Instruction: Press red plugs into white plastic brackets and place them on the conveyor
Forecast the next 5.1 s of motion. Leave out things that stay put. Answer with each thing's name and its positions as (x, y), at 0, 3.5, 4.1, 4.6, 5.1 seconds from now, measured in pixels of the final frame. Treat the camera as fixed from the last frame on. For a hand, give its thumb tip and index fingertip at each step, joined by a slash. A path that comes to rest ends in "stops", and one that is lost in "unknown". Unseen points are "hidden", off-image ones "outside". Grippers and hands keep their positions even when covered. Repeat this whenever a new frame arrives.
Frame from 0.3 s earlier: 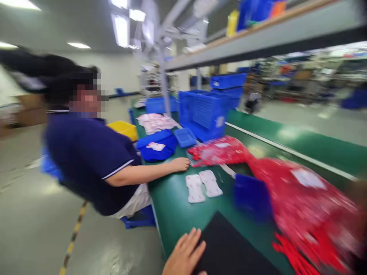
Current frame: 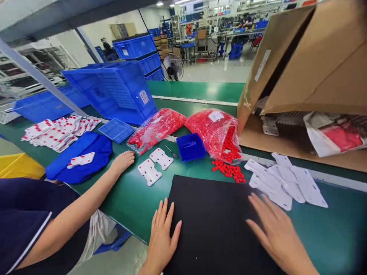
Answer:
white card in clear sleeve: hidden hidden hidden (156, 204) (129, 200)

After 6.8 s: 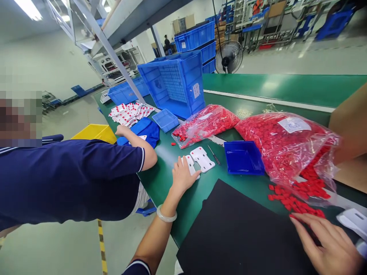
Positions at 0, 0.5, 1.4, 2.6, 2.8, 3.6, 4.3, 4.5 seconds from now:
white bracket with two red plugs: (190, 166) (180, 163) (179, 168) stops
white plastic bracket: hidden hidden outside (241, 243) stops
small red plug: (292, 216) (294, 235) outside outside outside (224, 250) (244, 159) (244, 159)
left hand: (198, 171)/(185, 157) (185, 170)/(180, 159) outside outside outside (217, 251)/(229, 257) (186, 227)/(189, 221) (187, 228)/(191, 223)

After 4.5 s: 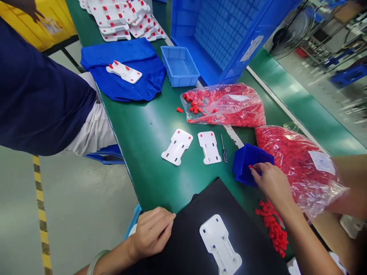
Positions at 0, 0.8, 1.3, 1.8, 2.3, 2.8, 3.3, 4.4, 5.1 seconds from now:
white plastic bracket: (221, 246) (221, 246) (224, 253) outside outside outside outside outside outside
small red plug: (250, 167) (263, 178) (234, 232) (227, 256) (221, 273) outside outside outside outside
left hand: (169, 221)/(177, 219) (175, 219)/(182, 214) (214, 239)/(211, 229) (224, 274)/(225, 270) outside outside outside outside outside
right hand: (251, 168)/(253, 169) (264, 177)/(265, 178) (241, 245)/(241, 240) outside/(236, 268) outside outside outside outside outside

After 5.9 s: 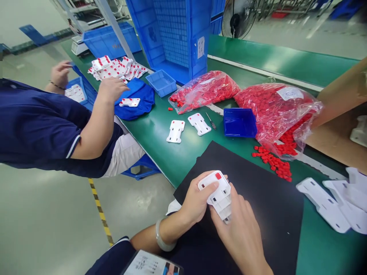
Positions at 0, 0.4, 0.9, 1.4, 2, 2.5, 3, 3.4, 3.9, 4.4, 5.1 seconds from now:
white plastic bracket: (219, 196) (223, 224) (224, 232) (223, 230) (216, 236) (215, 239) (213, 200) (213, 200) (220, 200) (218, 196) (227, 203)
small red plug: (218, 176) (228, 199) (232, 206) (231, 202) (236, 217) (235, 221) (226, 190) (226, 190) (229, 192) (228, 187) (235, 203)
left hand: (221, 183)/(220, 174) (223, 198)/(229, 192) (227, 202)/(234, 199) (228, 199)/(235, 198) (226, 195)/(240, 219) (231, 202)/(240, 223) (216, 178)/(214, 166) (191, 180)/(194, 166) (234, 229)/(222, 180) (226, 209)/(213, 172) (224, 205)/(232, 204)
right hand: (216, 206)/(227, 184) (235, 208)/(231, 189) (234, 209)/(227, 194) (231, 205)/(225, 191) (232, 221)/(228, 202) (232, 224)/(227, 209) (242, 206)/(248, 190) (242, 207)/(254, 190) (229, 191)/(230, 194) (227, 186)/(230, 193) (235, 199)/(235, 201)

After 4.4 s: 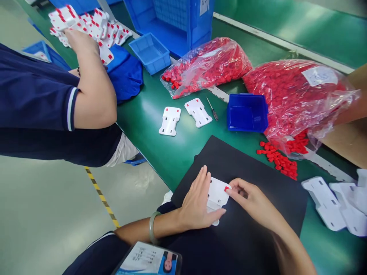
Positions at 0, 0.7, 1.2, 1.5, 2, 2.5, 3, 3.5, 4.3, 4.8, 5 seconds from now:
white plastic bracket: (215, 199) (225, 210) (224, 210) (222, 215) (222, 228) (224, 237) (216, 234) (219, 222) (209, 185) stops
small red plug: (227, 189) (234, 209) (238, 209) (236, 211) (239, 208) (245, 236) (237, 230) (238, 213) (225, 189) stops
left hand: (223, 212)/(211, 173) (223, 215)/(231, 214) (225, 213)/(230, 213) (226, 214)/(228, 213) (231, 212)/(226, 205) (238, 235)/(233, 230) (234, 229)/(228, 226) (229, 211)/(229, 193) (198, 158)/(204, 144) (175, 157)/(174, 143) (176, 157)/(174, 145)
right hand: (226, 190)/(229, 195) (234, 207)/(234, 207) (240, 210)/(235, 208) (240, 212)/(235, 213) (252, 222)/(243, 209) (252, 240)/(247, 243) (246, 238)/(238, 239) (244, 214)/(236, 219) (263, 218)/(272, 197) (306, 181)/(304, 176) (296, 174)/(293, 172)

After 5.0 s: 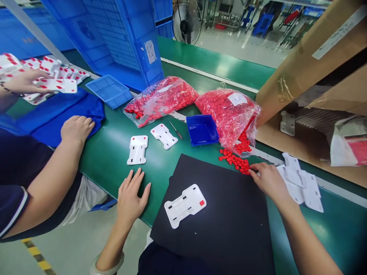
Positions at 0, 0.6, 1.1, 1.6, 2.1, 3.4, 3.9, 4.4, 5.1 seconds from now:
white plastic bracket: (185, 205) (185, 205) (185, 205) (185, 205) (185, 205) (194, 204) (200, 207) (201, 207) (205, 211)
small red plug: (249, 170) (201, 214) (197, 223) (186, 214) (200, 130) (201, 193) (203, 204) (204, 207) (206, 210)
left hand: (149, 185)/(146, 173) (198, 213)/(210, 216) (200, 229)/(199, 225) (191, 220)/(189, 213) (157, 199)/(161, 196) (196, 208)/(191, 195) (198, 208)/(197, 210) (203, 215)/(201, 210) (205, 217)/(201, 214)
right hand: (250, 169)/(249, 168) (205, 216)/(203, 213) (206, 231)/(199, 225) (191, 218)/(183, 211) (200, 130)/(201, 130) (202, 197)/(204, 195) (201, 208)/(204, 209) (206, 213)/(204, 210) (208, 212)/(206, 208)

